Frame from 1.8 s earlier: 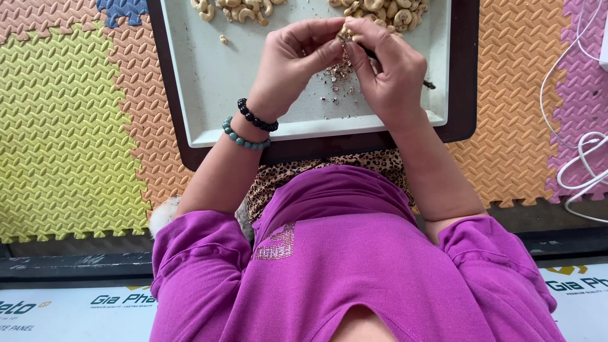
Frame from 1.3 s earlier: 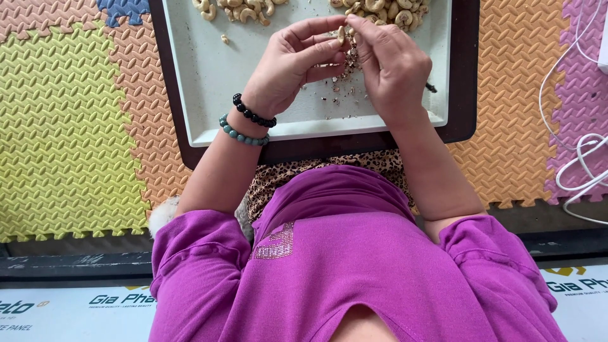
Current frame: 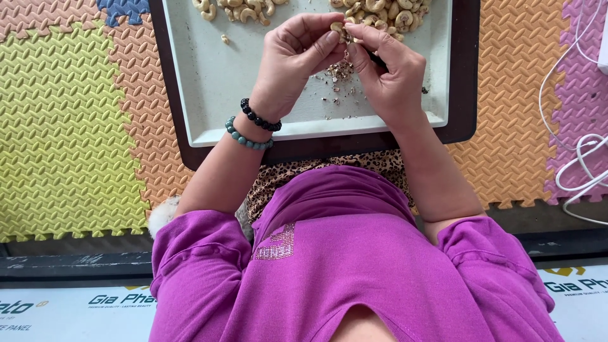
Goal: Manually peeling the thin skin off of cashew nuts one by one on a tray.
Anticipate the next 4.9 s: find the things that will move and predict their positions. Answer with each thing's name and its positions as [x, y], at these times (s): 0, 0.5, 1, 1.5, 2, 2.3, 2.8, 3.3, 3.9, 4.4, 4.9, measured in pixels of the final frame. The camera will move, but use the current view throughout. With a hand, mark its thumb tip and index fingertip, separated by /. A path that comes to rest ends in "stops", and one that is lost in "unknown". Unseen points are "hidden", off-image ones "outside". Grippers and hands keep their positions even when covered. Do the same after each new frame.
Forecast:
cashew nut: [339, 29] [339, 34] [340, 38] [340, 38] [342, 44] [336, 30] [338, 31] [340, 34] [343, 41] [343, 41] [339, 32]
left hand: [334, 40]/[339, 17] [335, 41]/[340, 22] [336, 41]/[344, 24] [334, 40]/[342, 23] [337, 46]/[345, 29] [331, 36]/[339, 18] [330, 36]/[336, 22] [333, 38]/[341, 22] [335, 43]/[346, 26] [335, 43]/[342, 19] [330, 39]/[338, 15]

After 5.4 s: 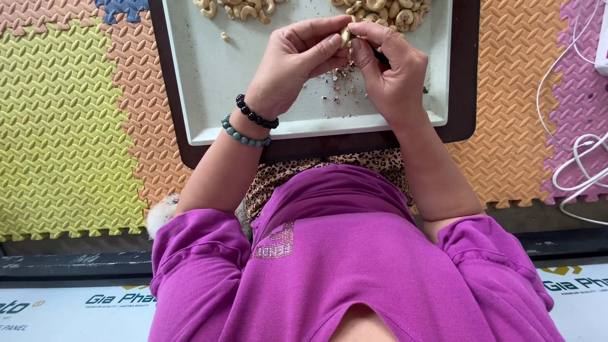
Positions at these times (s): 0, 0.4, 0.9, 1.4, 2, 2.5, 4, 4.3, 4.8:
small black-handled peeling knife: [381, 58] [382, 60] [379, 59] [381, 59] [374, 53] [381, 55] [379, 47] [376, 48] [376, 43]
cashew nut: [345, 37] [344, 37] [341, 32] [344, 39] [344, 36] [327, 23] hidden hidden hidden
left hand: [336, 42]/[345, 19] [338, 47]/[346, 19] [333, 39]/[338, 21] [335, 41]/[344, 24] [334, 37]/[339, 26] [319, 22]/[321, 13] [342, 31]/[346, 6] [334, 20]/outside [343, 36]/[346, 0]
right hand: [352, 43]/[354, 26] [354, 40]/[353, 27] [350, 45]/[352, 24] [349, 43]/[352, 31] [349, 39]/[349, 27] [356, 37]/[356, 21] [357, 36]/[359, 16] [353, 38]/[354, 15] [354, 32]/[359, 8]

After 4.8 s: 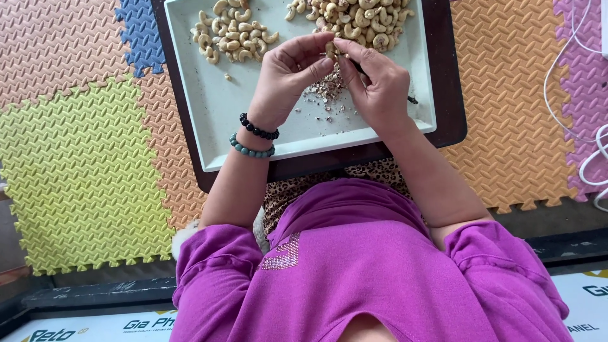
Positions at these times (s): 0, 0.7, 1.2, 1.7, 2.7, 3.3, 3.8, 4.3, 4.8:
left hand: [330, 66]/[329, 36] [330, 68]/[331, 42] [325, 61]/[327, 44] [317, 54]/[324, 34] [326, 64]/[330, 41] [324, 62]/[329, 36] [326, 65]/[330, 40] [327, 66]/[332, 40] [314, 56]/[328, 34]

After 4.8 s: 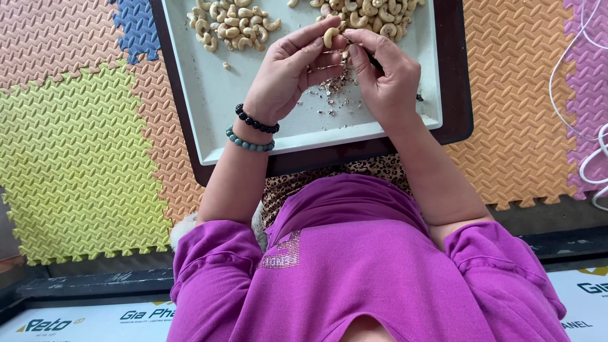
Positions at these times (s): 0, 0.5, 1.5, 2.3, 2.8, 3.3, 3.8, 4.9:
cashew nut: hidden hidden [337, 24] [339, 38] [341, 38] stops
left hand: [319, 43]/[334, 19] [249, 13]/[249, 3] [324, 27]/[333, 12] [335, 42]/[344, 23] [342, 55]/[346, 23] stops

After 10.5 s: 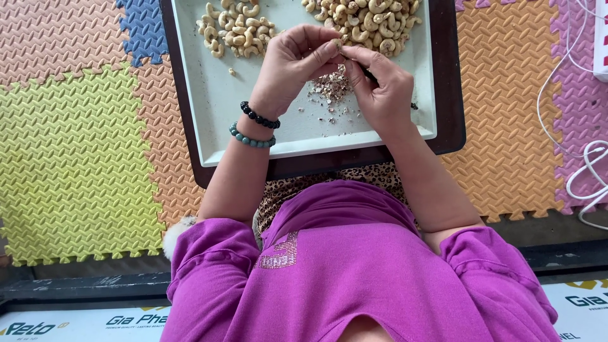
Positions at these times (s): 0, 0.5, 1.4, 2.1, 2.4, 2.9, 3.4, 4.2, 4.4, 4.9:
left hand: [333, 49]/[337, 37] [337, 62]/[340, 35] [339, 67]/[342, 45] [337, 62]/[343, 49] [334, 57]/[344, 45] [338, 66]/[343, 41] [339, 64]/[341, 38] [338, 58]/[342, 45] [336, 53]/[342, 43] [330, 47]/[328, 51]

